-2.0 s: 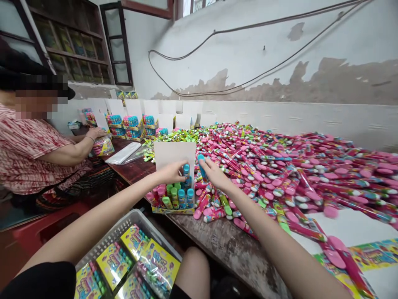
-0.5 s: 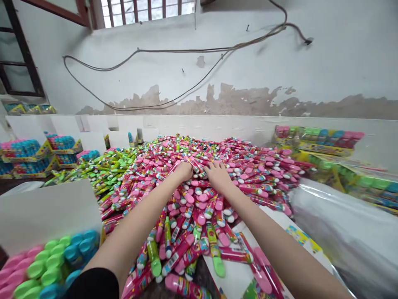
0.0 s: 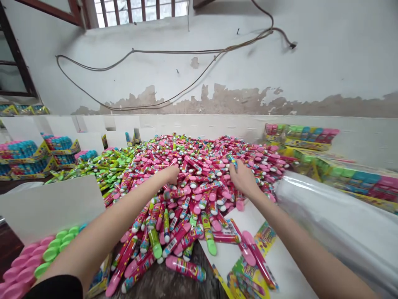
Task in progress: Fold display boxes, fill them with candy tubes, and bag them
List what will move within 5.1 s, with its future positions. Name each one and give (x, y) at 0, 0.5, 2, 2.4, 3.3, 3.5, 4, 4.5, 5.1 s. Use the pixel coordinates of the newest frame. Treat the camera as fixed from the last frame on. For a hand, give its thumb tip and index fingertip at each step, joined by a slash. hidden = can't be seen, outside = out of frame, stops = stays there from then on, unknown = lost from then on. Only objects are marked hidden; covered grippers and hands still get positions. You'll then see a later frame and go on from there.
yellow candy display box with white-backed lid: (59, 245) (59, 245) (59, 245) (59, 245) (59, 245) (59, 245) (59, 245) (59, 245) (50, 261)
blue candy tube: (232, 161) (238, 233) (153, 263) (156, 270) (157, 281) (151, 285) (73, 237) (88, 235) hidden
left hand: (175, 185)/(177, 179) (190, 215)/(192, 197) (155, 278)/(148, 249) (156, 283)/(153, 258) (158, 284)/(156, 268) (145, 286)/(147, 270) (74, 234)/(77, 227) (80, 246)/(81, 235) (22, 290)/(29, 249)
right hand: (231, 164)/(230, 163) (235, 235)/(238, 232) (195, 186)/(194, 180) (187, 203)/(187, 182) (182, 174)/(188, 166) (176, 190)/(177, 181) (158, 254)/(154, 246) (130, 245)/(129, 234) (35, 279)/(39, 252)

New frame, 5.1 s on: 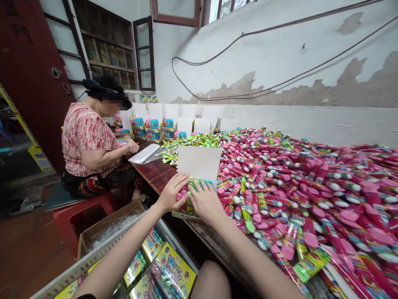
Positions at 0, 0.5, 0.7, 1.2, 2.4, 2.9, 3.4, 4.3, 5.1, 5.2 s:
bunch of mostly blue candy tubes: hidden hidden hidden hidden hidden (313, 142) (313, 135) (314, 169) (314, 179) (315, 176)
left hand: (189, 196)/(190, 178) (186, 193)/(193, 183) (187, 194)/(193, 184) (215, 203)/(221, 189) (310, 160)/(303, 156) (304, 168)/(302, 162) (311, 157)/(301, 156) (281, 147)/(272, 144) (281, 151)/(273, 146) (282, 151)/(273, 146)
right hand: (190, 194)/(188, 182) (191, 190)/(192, 180) (194, 198)/(198, 181) outside (343, 147)/(341, 151) (298, 143)/(303, 146) (300, 140)/(301, 147) (319, 143)/(323, 146) (291, 148)/(291, 155) (293, 146)/(291, 154)

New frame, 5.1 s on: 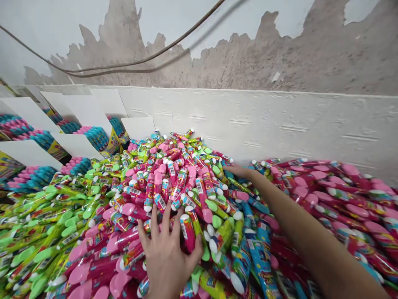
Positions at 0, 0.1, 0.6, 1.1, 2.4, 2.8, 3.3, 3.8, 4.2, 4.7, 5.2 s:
bunch of mostly blue candy tubes: (249, 233) (250, 234) outside outside outside hidden hidden outside hidden hidden hidden
left hand: (195, 233)/(183, 211) (197, 233)/(184, 210) (196, 240)/(184, 214) outside/(157, 249) unknown
right hand: (220, 166)/(222, 172) (222, 165)/(222, 174) (224, 210)/(222, 216) outside (343, 284)/(311, 242) outside unknown

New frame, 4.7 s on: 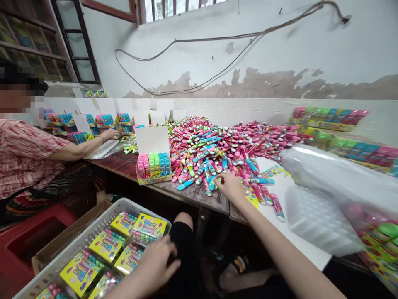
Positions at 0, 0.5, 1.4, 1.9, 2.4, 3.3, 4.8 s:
yellow candy display box with white-backed lid: (154, 163) (154, 163) (154, 163) (155, 163) (155, 159) (157, 163) (167, 169)
blue candy tube: hidden hidden hidden (201, 150) (180, 146) hidden hidden
right hand: (216, 177)/(217, 178) (207, 176)/(212, 176) (167, 156)/(167, 156) (195, 152)/(192, 151) (180, 146)/(181, 147) (159, 168)/(171, 149) (172, 154)/(179, 159)

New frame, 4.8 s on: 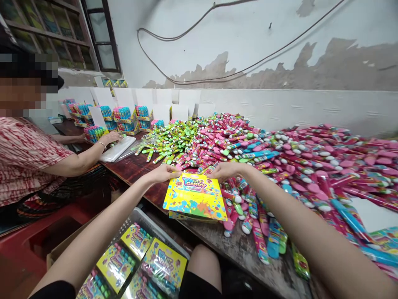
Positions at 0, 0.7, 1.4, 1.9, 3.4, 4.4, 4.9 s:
left hand: (184, 175)/(184, 176) (186, 168)/(186, 163) (180, 172)/(181, 170) (180, 176)/(185, 172) (200, 208)/(196, 200) (192, 200)/(195, 184) unknown
right hand: (204, 177)/(213, 182) (213, 167)/(209, 166) (212, 175)/(210, 173) (215, 178)/(211, 176) (216, 187)/(210, 183) (209, 207)/(211, 183) outside

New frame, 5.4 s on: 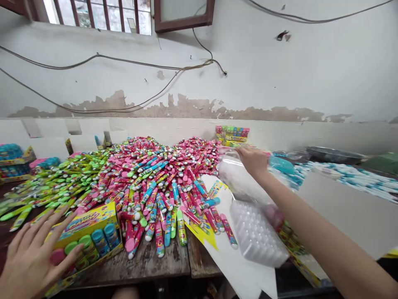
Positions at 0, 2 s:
clear plastic bag: (239, 170) (115, 288)
right hand: (236, 152)/(236, 152) (188, 252)/(172, 246)

